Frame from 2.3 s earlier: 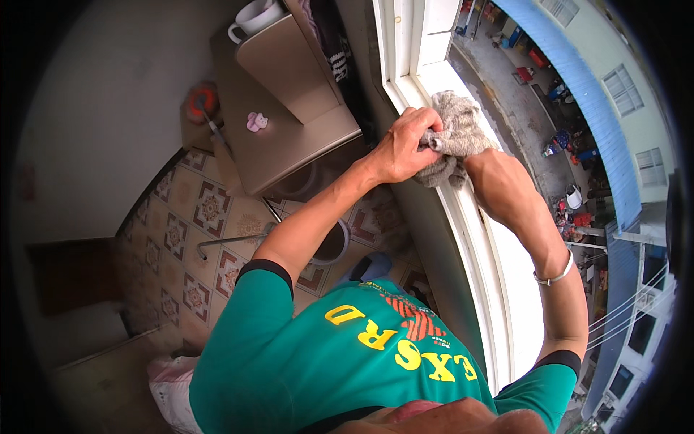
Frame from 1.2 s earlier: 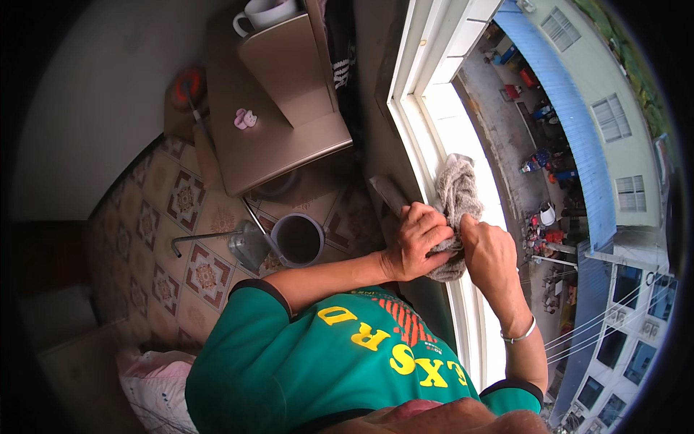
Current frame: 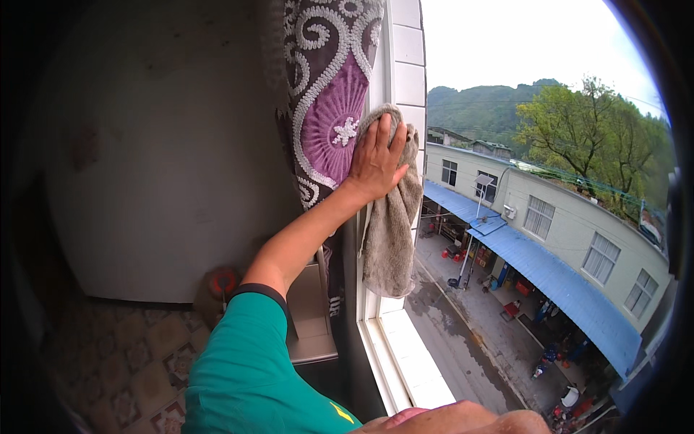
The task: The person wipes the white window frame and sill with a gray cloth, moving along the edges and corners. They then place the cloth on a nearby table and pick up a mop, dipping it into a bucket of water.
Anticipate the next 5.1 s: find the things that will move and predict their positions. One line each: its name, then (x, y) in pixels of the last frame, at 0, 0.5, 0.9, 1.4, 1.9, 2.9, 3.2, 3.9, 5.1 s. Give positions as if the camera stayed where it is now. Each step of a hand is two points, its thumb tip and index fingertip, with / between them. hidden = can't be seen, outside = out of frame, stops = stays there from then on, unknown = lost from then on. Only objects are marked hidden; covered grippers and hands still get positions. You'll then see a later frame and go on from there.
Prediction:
gray cloth: (390, 212) (380, 315) (387, 349) (358, 249) (357, 310) (411, 240) (397, 299) outside (269, 348)
thin metal stick: hidden hidden hidden hidden hidden outside outside hidden (296, 341)
left hand: (406, 168)/(403, 125) (367, 316)/(384, 300) (387, 312)/(404, 292) (364, 209)/(331, 180) (354, 301)/(339, 281) (412, 190)/(408, 167) (389, 301)/(400, 283) outside (247, 378)/(240, 368)
right hand: outside outside outside outside outside outside outside outside (302, 352)/(301, 339)

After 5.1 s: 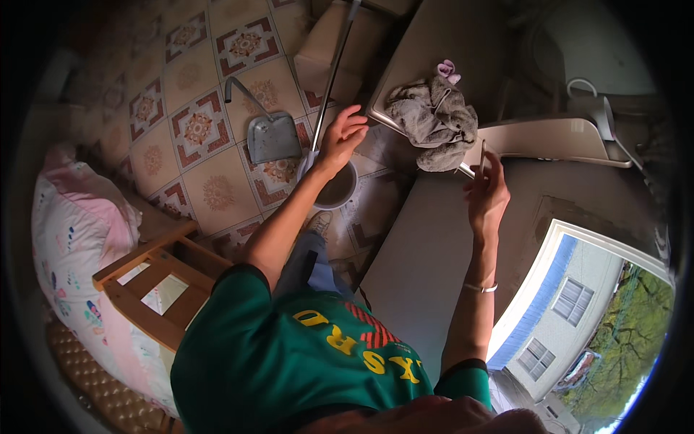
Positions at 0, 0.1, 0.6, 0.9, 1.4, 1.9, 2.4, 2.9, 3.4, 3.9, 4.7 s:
mop with round orange head: (331, 81) (335, 93) (334, 88) (343, 91) (361, 73) (465, 34) (576, 295) (641, 331) hidden hidden hidden
thin metal stick: (483, 155) (485, 125) hidden hidden hidden hidden hidden hidden hidden hidden hidden
left hand: (367, 132)/(361, 108) (335, 150)/(335, 140) (325, 148)/(308, 136) (341, 114)/(342, 113) (380, 140)/(372, 137) (470, 337)/(466, 329) (434, 394)/(432, 381) unknown
right hand: (480, 177)/(488, 159) (487, 139)/(497, 126) (385, 286)/(380, 281) (372, 242)/(369, 233) (353, 245)/(378, 211) (382, 286)/(390, 283) (396, 311)/(406, 305) (413, 357)/(423, 352) (514, 387)/(514, 383) unknown

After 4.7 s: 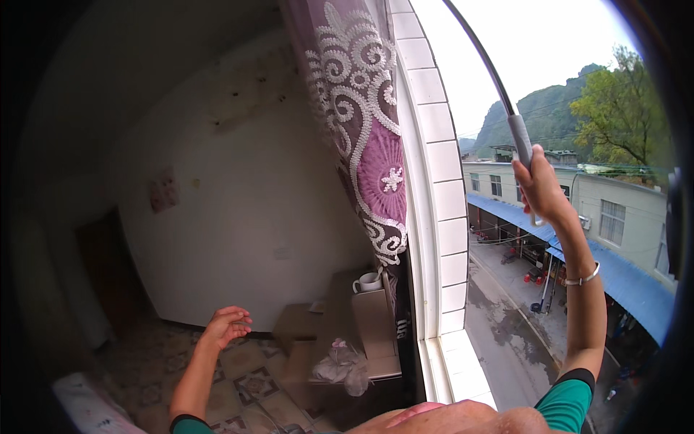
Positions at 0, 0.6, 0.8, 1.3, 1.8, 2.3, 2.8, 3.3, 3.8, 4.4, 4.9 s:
mop with round orange head: (494, 76) (545, 210) (558, 234) (629, 260) hidden (477, 406) outside (311, 425) (325, 423) (305, 387) (300, 410)
left hand: (240, 313)/(245, 314) (548, 287)/(539, 274) (583, 229)/(581, 249) (644, 350)/(629, 366) unknown
right hand: (515, 159)/(526, 161) outside/(545, 433) outside outside outside outside outside/(498, 427) (319, 408)/(321, 405) (357, 406)/(357, 400) (334, 368)/(331, 363) (299, 389)/(303, 390)

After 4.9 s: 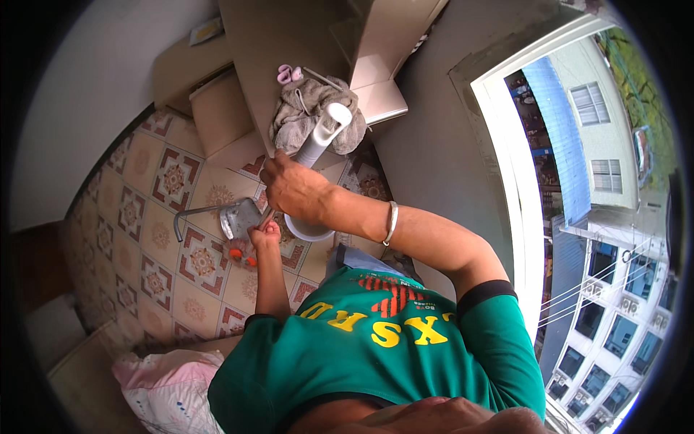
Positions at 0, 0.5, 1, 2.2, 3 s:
mop with round orange head: (273, 203) (251, 173) (241, 165) hidden (246, 122)
left hand: (252, 222)/(257, 216) (241, 192)/(254, 187) (279, 183)/(285, 194) (407, 220)/(403, 221) (342, 200)/(340, 202)
right hand: (287, 198)/(289, 193) (410, 256)/(409, 249) (486, 334)/(494, 329) (557, 415)/(570, 428) (555, 421)/(571, 428)

